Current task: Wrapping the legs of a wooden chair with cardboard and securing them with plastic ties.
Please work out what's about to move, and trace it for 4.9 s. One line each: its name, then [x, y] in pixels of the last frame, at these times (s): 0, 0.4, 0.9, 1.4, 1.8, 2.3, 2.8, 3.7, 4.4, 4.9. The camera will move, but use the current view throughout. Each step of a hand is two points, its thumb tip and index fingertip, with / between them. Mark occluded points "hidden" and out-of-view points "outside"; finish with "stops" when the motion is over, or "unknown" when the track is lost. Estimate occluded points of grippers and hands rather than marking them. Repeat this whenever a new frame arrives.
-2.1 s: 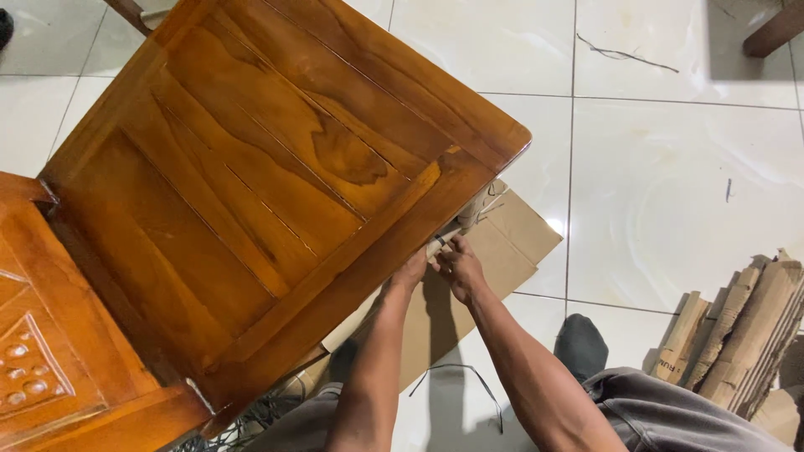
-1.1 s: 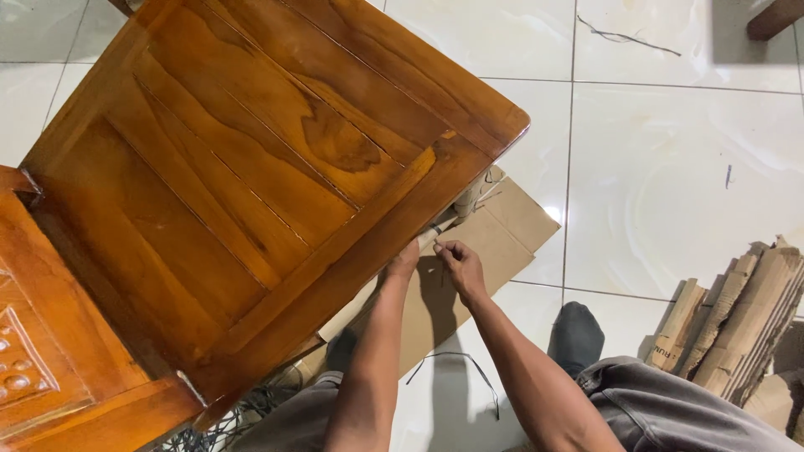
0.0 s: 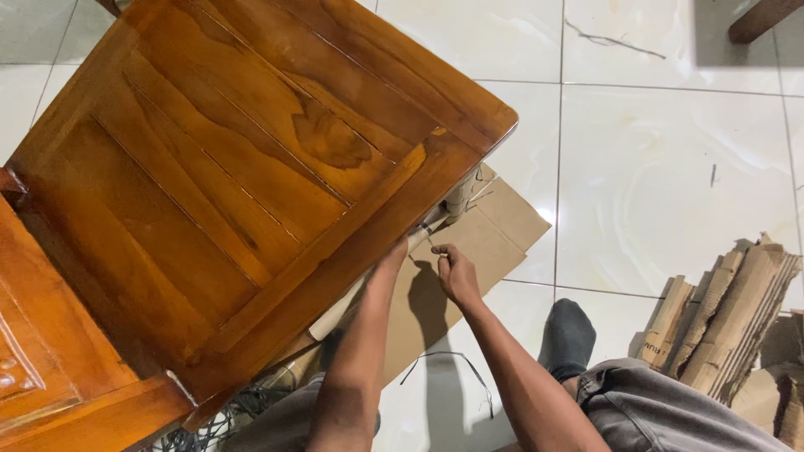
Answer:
left hand: [386, 238]/[403, 220] [393, 228]/[401, 221] [420, 227]/[425, 217] [421, 236]/[427, 230] [432, 238]/[438, 235] [430, 239]/[434, 235] [418, 245]/[429, 238] [424, 236]/[442, 226] [414, 238]/[422, 224] [413, 238]/[412, 228]
right hand: [443, 258]/[434, 251] [447, 262]/[438, 257] [442, 261]/[433, 258] [442, 253]/[443, 254] [435, 250]/[437, 249] [441, 238]/[442, 236] [444, 235]/[452, 234] [448, 235]/[445, 235] [447, 236]/[444, 236] [450, 247]/[444, 246]

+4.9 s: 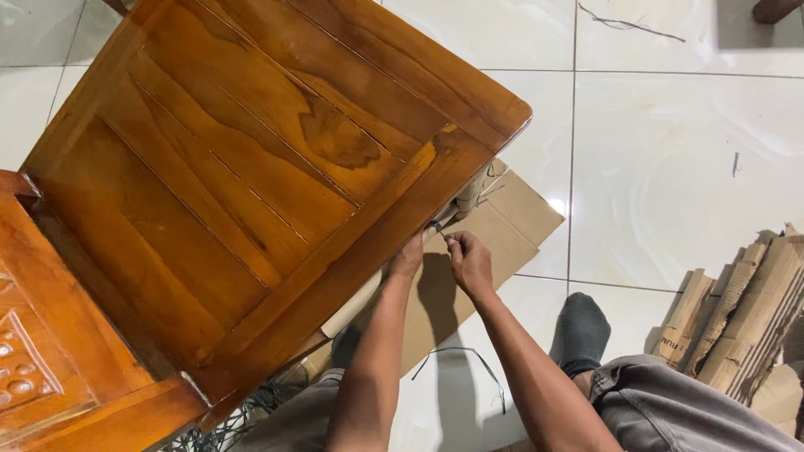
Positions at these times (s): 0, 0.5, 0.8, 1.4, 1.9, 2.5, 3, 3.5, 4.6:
left hand: [416, 233]/[415, 222] [412, 236]/[411, 225] [411, 235]/[412, 222] [401, 239]/[402, 223] [426, 229]/[425, 226] [409, 265]/[417, 229] [417, 250]/[410, 227] [417, 239]/[426, 227] [428, 239]/[431, 233]
right hand: [452, 242]/[446, 242] [455, 238]/[449, 240] [453, 243]/[454, 242] [434, 233]/[432, 227] [438, 229]/[436, 230] [443, 228]/[450, 228] [439, 230]/[438, 227] [436, 237]/[434, 233] [441, 240]/[439, 234]

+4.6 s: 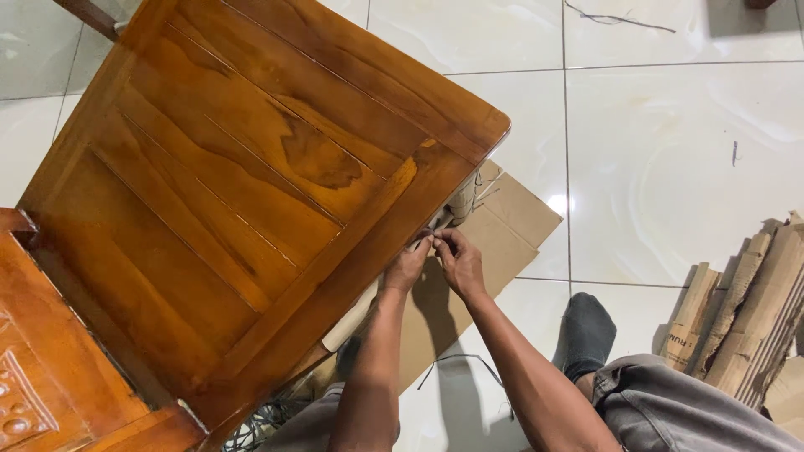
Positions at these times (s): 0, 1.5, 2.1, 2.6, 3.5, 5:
black plastic tie: [431, 232] [435, 239] [412, 257] stops
black plastic tie: [477, 357] [477, 357] [477, 357] [453, 376] [426, 337] [443, 368]
left hand: [426, 242]/[429, 235] [426, 240]/[425, 233] [410, 254]/[408, 239] [415, 343]/[422, 336] [408, 347]/[410, 337] [377, 318]/[353, 294]
right hand: [439, 242]/[435, 237] [446, 261]/[444, 266] [458, 328]/[460, 324] [467, 365]/[469, 357] [441, 342]/[445, 347] [433, 336]/[440, 345]

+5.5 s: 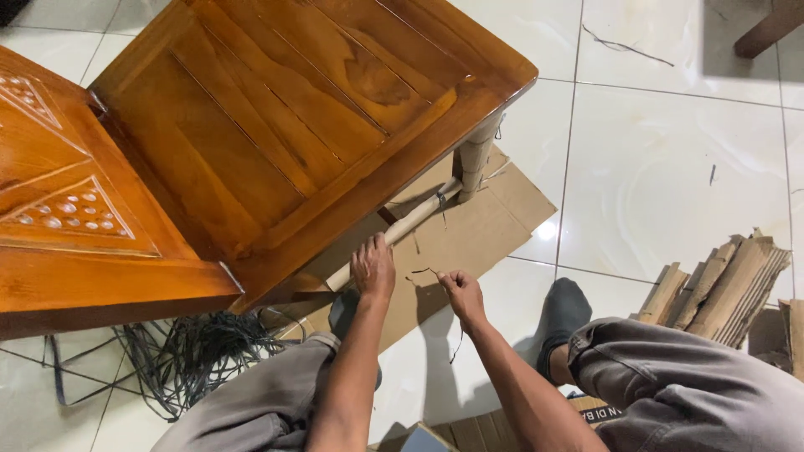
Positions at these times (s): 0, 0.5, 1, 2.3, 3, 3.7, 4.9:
black plastic tie: [451, 286] [451, 281] [439, 255] [429, 249] [429, 249] [420, 234] [415, 215]
left hand: [390, 249]/[380, 239] [395, 248]/[383, 237] [407, 241]/[403, 218] [406, 255]/[411, 227] [404, 236]/[404, 223] [407, 224]/[404, 218] [407, 229]/[404, 226]
right hand: [440, 276]/[444, 286] [444, 269]/[447, 279] [436, 246]/[434, 252] [415, 216]/[418, 223] [416, 216]/[418, 225] [423, 244]/[422, 245] [423, 202]/[419, 206]

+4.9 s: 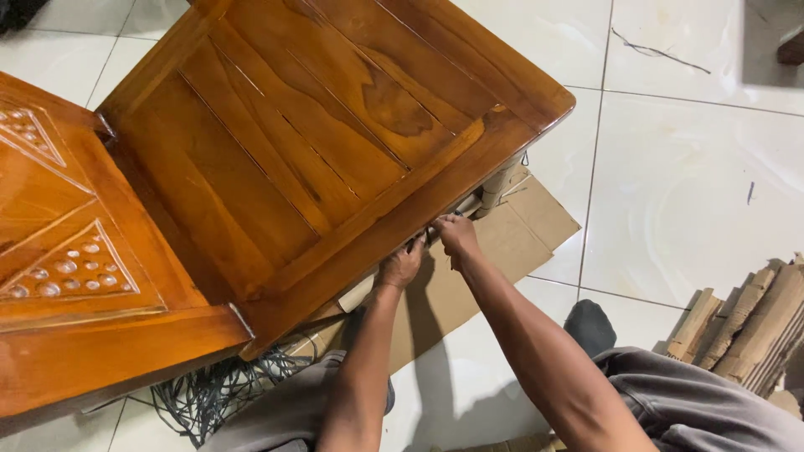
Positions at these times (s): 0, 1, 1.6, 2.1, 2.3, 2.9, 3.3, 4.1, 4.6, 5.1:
left hand: [419, 247]/[416, 243] [413, 249]/[417, 232] [418, 251]/[420, 234] [411, 240]/[423, 225] [413, 239]/[422, 228] [418, 242]/[429, 228] [425, 243]/[427, 237] stops
right hand: [438, 224]/[433, 228] [465, 237]/[457, 241] [433, 254]/[431, 253] [438, 253]/[436, 258] [438, 255]/[437, 259] [439, 256]/[444, 256] [436, 251]/[438, 249] [437, 241]/[436, 240] [436, 238]/[442, 237] [433, 242]/[432, 238]

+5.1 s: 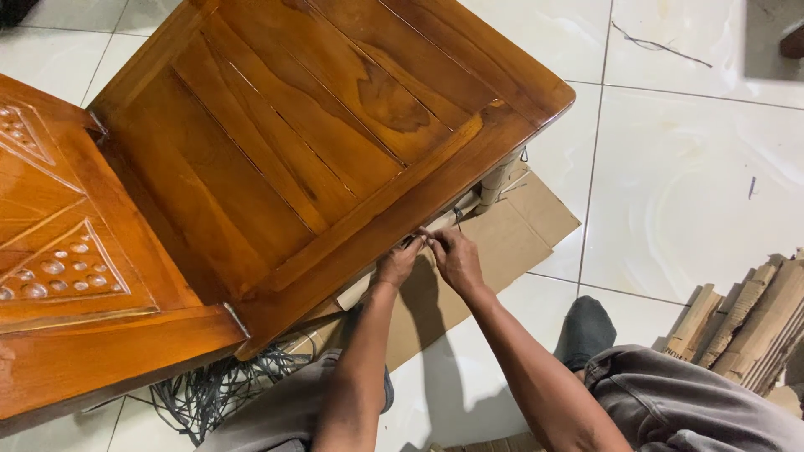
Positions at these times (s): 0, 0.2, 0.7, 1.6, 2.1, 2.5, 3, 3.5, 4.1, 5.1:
left hand: [408, 245]/[421, 239] [411, 240]/[415, 235] [419, 243]/[424, 241] [407, 245]/[408, 232] [407, 247]/[407, 237] [411, 243]/[419, 226] [406, 271]/[417, 235] [408, 249]/[418, 233] stops
right hand: [431, 242]/[430, 238] [433, 241]/[433, 247] [435, 237]/[437, 241] [440, 244]/[441, 246] [442, 249]/[441, 253] [437, 242]/[433, 234] [425, 239]/[428, 237] [432, 237]/[433, 239] [433, 237]/[440, 236] [431, 241]/[431, 238]

